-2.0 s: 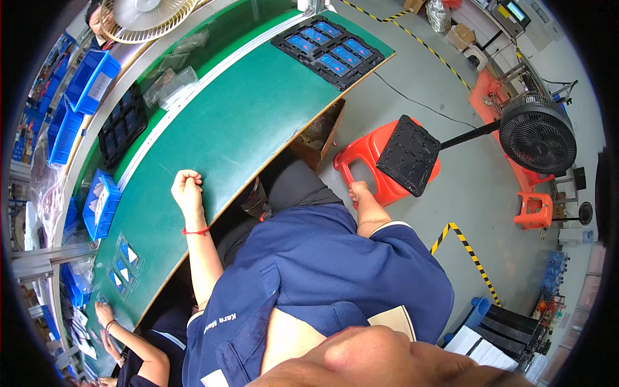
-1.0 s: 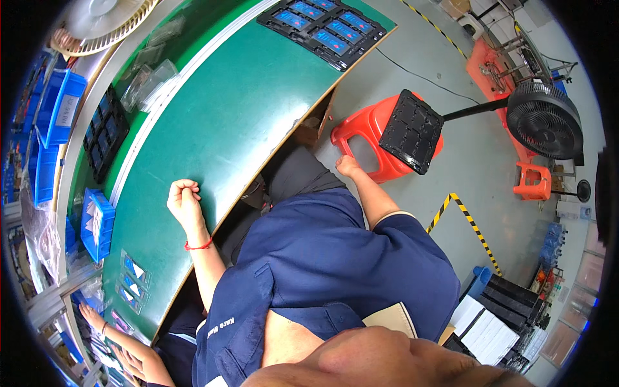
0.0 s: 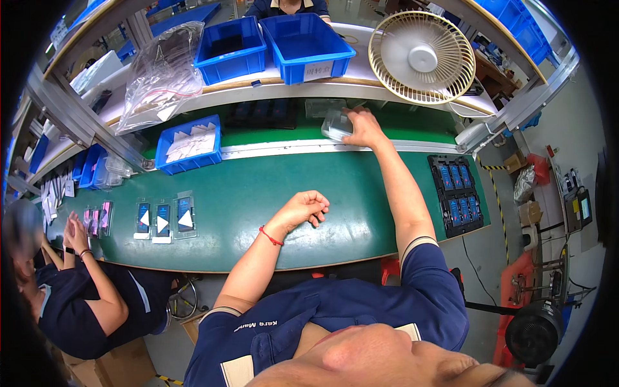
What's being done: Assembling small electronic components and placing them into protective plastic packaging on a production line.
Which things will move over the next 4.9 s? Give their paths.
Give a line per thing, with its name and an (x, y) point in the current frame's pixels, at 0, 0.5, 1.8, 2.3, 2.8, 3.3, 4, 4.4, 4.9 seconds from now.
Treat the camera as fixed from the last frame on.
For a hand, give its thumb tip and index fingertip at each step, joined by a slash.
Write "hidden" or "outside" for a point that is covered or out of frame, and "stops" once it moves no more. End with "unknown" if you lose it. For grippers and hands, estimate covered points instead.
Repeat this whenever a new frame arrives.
clear plastic blister tray: (338, 126) (326, 179) (297, 184) (297, 184) (292, 181) (300, 207) (276, 196) (276, 196) (278, 201)
clear plastic blister tray: hidden hidden hidden hidden hidden hidden (314, 198) (312, 201) (326, 204)
clear plastic blister tray: hidden hidden hidden hidden hidden hidden hidden (343, 197) (356, 200)
clear plastic blister tray: hidden hidden hidden (388, 190) (403, 193) stops
left hand: (324, 205)/(327, 205) (312, 182)/(308, 173) (347, 190)/(349, 194) (353, 191)/(354, 195) (305, 215)/(305, 215) (292, 201)/(293, 206) (310, 209)/(311, 208) (302, 198)/(304, 202) (255, 209)/(252, 202)
right hand: (345, 140)/(344, 107) (344, 175)/(333, 176) (372, 194)/(376, 179) (385, 192)/(391, 176) (292, 200)/(301, 170) (302, 213)/(310, 189) (307, 222)/(320, 190) (338, 201)/(340, 189) (272, 223)/(279, 189)

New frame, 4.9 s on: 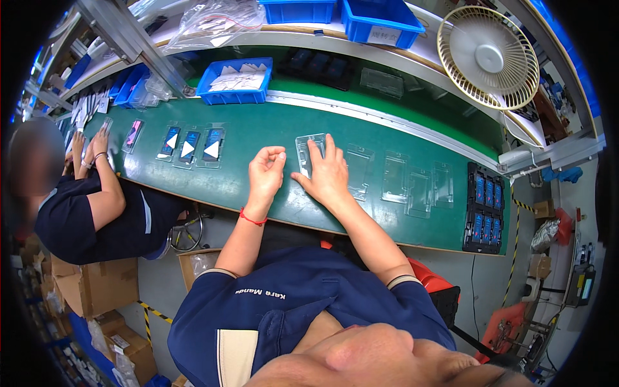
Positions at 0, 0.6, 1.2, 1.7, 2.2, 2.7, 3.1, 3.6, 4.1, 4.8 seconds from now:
clear plastic blister tray: (310, 154) (293, 171) (296, 157) stops
clear plastic blister tray: hidden (311, 150) (327, 163) stops
clear plastic blister tray: (419, 193) (419, 193) (422, 196) (417, 181) (408, 181) stops
clear plastic blister tray: (443, 184) (443, 184) (444, 182) (433, 185) stops
blue phone battery: hidden hidden hidden hidden hidden hidden hidden (478, 229) (480, 212) (487, 190)
left hand: (285, 156)/(284, 148) (278, 155)/(279, 159) (284, 152)/(278, 140) (277, 150)/(274, 141) (287, 151)/(284, 147) stops
right hand: (298, 174)/(314, 143) (306, 164)/(317, 141) (401, 218)/(429, 179) (405, 203)/(429, 184) (495, 223)/(499, 226) (495, 215)/(502, 222) (487, 211)/(496, 220) (482, 212)/(495, 221) (472, 210)/(488, 215) (495, 183)/(505, 194)

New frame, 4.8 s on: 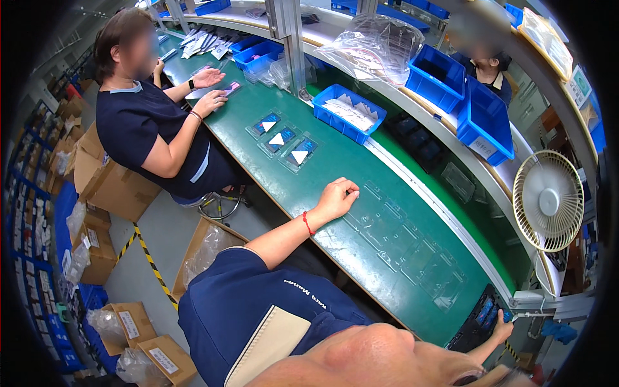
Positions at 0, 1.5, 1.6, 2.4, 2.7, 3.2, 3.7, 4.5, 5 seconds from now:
blue phone battery: hidden hidden hidden hidden hidden (387, 252) (366, 206) (359, 202) (359, 202)
blue phone battery: hidden hidden hidden hidden hidden hidden (337, 221) (384, 227) (371, 217)
blue phone battery: hidden hidden hidden hidden hidden hidden hidden (355, 235) (402, 246)
blue phone battery: (491, 313) (489, 307) (489, 307) (494, 309) (435, 284) (366, 245) (321, 212) (343, 222) (359, 228)
left hand: (357, 193)/(356, 190) (354, 194)/(353, 193) (354, 195)/(353, 194) (349, 189)/(351, 187) (392, 289)/(411, 261) (371, 263)/(381, 253) (331, 228)/(344, 219) (352, 239)/(363, 229) (369, 249)/(378, 238)
right hand: (501, 310)/(504, 323) (493, 298)/(501, 310) (494, 298)/(501, 311) (496, 295)/(500, 301) (437, 273)/(448, 268) (385, 250)/(392, 237) (369, 209)/(381, 197) (385, 226)/(400, 215) (406, 246)/(419, 232)

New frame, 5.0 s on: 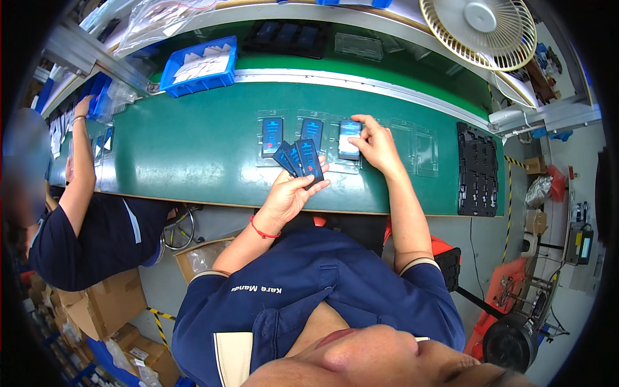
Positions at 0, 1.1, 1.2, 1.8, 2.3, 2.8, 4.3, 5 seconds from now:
blue phone battery: (349, 139) (320, 140) stops
blue phone battery: (309, 162) (352, 143) stops
blue phone battery: hidden (377, 151) (408, 142) (376, 141) stops
blue phone battery: (289, 161) (334, 159) (326, 156) (388, 152) (414, 149) (401, 149) stops
bunch of white triangular picks: hidden hidden hidden hidden hidden hidden (245, 127) (206, 137)
left hand: (313, 174)/(315, 155) (347, 172)/(341, 147) (342, 171)/(334, 144) (356, 175)/(344, 135) (207, 88)/(207, 83) (202, 66)/(199, 63) (242, 125)/(243, 121) (211, 139)/(209, 137)
right hand: (350, 141)/(353, 120) (378, 147)/(383, 144) (402, 139)/(407, 138) (390, 148)/(396, 148) (416, 149)/(422, 141) (404, 149)/(409, 142) (257, 138)/(262, 137) (236, 147)/(240, 136)

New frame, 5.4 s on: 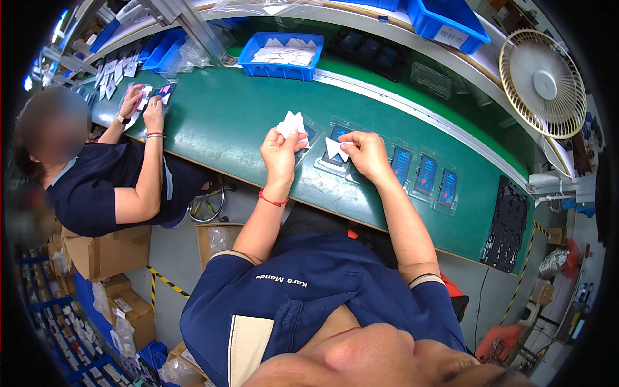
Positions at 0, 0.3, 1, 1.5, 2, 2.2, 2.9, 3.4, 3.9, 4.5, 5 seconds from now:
clear plastic blister tray: (305, 143) (305, 143) (305, 143) (305, 143) (305, 143) (305, 143) (305, 143) (293, 128) (227, 105) (181, 100) (181, 100)
clear plastic blister tray: (336, 150) (336, 150) (336, 150) (336, 150) (336, 150) (336, 150) (336, 150) (323, 144) (251, 115) (199, 103) (199, 103)
clear plastic blister tray: (376, 158) (376, 158) (376, 158) (376, 158) (376, 158) (376, 158) (376, 158) (376, 158) (275, 124) (225, 104) (217, 106)
clear plastic blister tray: (399, 167) (399, 167) (399, 167) (399, 167) (399, 167) (399, 167) (399, 167) (399, 167) (304, 128) (248, 110) (239, 109)
clear plastic blister tray: (425, 176) (425, 176) (425, 176) (425, 176) (425, 176) (425, 176) (425, 176) (425, 176) (335, 135) (274, 113) (264, 115)
clear plastic blister tray: (447, 190) (447, 190) (447, 190) (447, 190) (447, 190) (447, 190) (447, 190) (435, 175) (365, 139) (297, 118) (290, 125)
blue phone battery: (305, 141) (305, 141) (305, 141) (305, 141) (305, 141) (305, 141) (305, 141) (294, 126) (228, 102) (182, 99) (182, 99)
blue phone battery: (337, 148) (337, 148) (337, 148) (337, 148) (337, 148) (337, 148) (337, 148) (323, 141) (251, 112) (199, 102) (199, 102)
blue phone battery: (374, 157) (374, 157) (374, 157) (374, 157) (374, 157) (374, 157) (374, 157) (374, 157) (279, 120) (227, 101) (217, 105)
blue phone battery: (399, 166) (399, 166) (399, 166) (399, 166) (399, 166) (399, 166) (399, 166) (399, 166) (305, 126) (249, 108) (239, 109)
blue phone battery: (426, 175) (426, 175) (426, 175) (426, 175) (426, 175) (426, 175) (426, 175) (426, 175) (334, 134) (274, 112) (263, 114)
blue phone battery: (447, 189) (447, 189) (447, 189) (447, 189) (447, 189) (447, 189) (447, 189) hidden hidden (297, 116) (290, 124)
bunch of white triangular picks: (291, 126) (302, 121) (381, 155) (379, 149) (389, 156) (389, 152) (280, 50) hidden hidden hidden hidden
white triangular pick: (296, 137) (300, 136) (309, 133) (309, 133) (309, 133) (309, 133) (309, 133) (293, 127) (229, 105) (183, 98) (183, 98)
white triangular pick: (333, 147) (340, 150) (340, 150) (340, 150) (340, 150) (340, 150) (340, 150) (324, 148) (250, 117) (199, 105) (199, 105)
white triangular pick: hidden (364, 157) hidden hidden hidden hidden (354, 154) (354, 154) (277, 121) (221, 105) (216, 107)
white triangular pick: hidden hidden hidden (380, 160) (389, 162) (395, 164) (386, 160) (386, 160) (309, 124) (249, 107) (242, 106)
white triangular pick: hidden hidden hidden hidden hidden hidden (413, 164) (413, 164) (341, 126) (278, 108) (266, 111)
white triangular pick: hidden hidden hidden hidden hidden hidden (448, 189) (432, 182) (358, 148) (322, 135) (292, 126)
left hand: (295, 129)/(294, 126) (306, 124)/(304, 121) (382, 153)/(386, 150) (381, 151)/(381, 147) (393, 160)/(391, 152) (391, 155)/(391, 150) (285, 54)/(277, 41) (317, 147)/(300, 124) (246, 117)/(230, 98) (250, 114)/(235, 103) (360, 150)/(359, 143)
right hand: (343, 147)/(342, 139) (364, 156)/(367, 134) (393, 161)/(395, 158) (401, 166)/(403, 159) (400, 170)/(406, 166) (414, 174)/(416, 170) (439, 201)/(449, 187) (411, 202)/(420, 171) (335, 166)/(344, 136) (280, 138)/(287, 111) (482, 206)/(501, 197)

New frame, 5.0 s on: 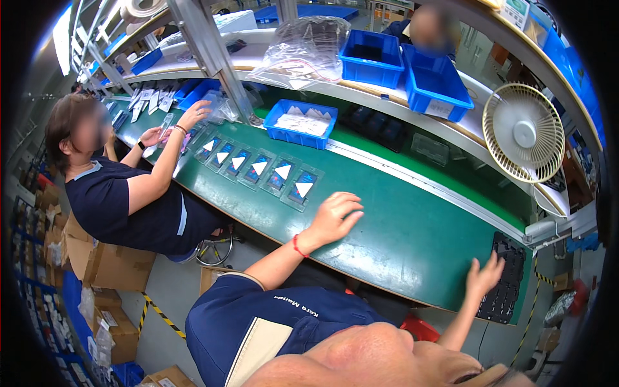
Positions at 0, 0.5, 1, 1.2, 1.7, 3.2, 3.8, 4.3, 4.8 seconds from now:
black plastic battery tray: (502, 279) (503, 281) (514, 330) (461, 375) (434, 375) (443, 361) hidden hidden hidden
left hand: (360, 214)/(359, 208) (405, 252)/(406, 250) (396, 241)/(396, 240) (396, 240)/(396, 238) (395, 237)/(394, 236) (397, 246)/(398, 244) (421, 237)/(418, 236) (416, 250)/(415, 248) (416, 253)/(415, 251)
right hand: (476, 263)/(495, 252) (481, 292)/(493, 285) (497, 325)/(505, 327) (462, 356)/(463, 360) (431, 354)/(437, 360) (412, 331)/(413, 333) (413, 304)/(413, 299) (422, 160)/(436, 139) (424, 162)/(435, 146)

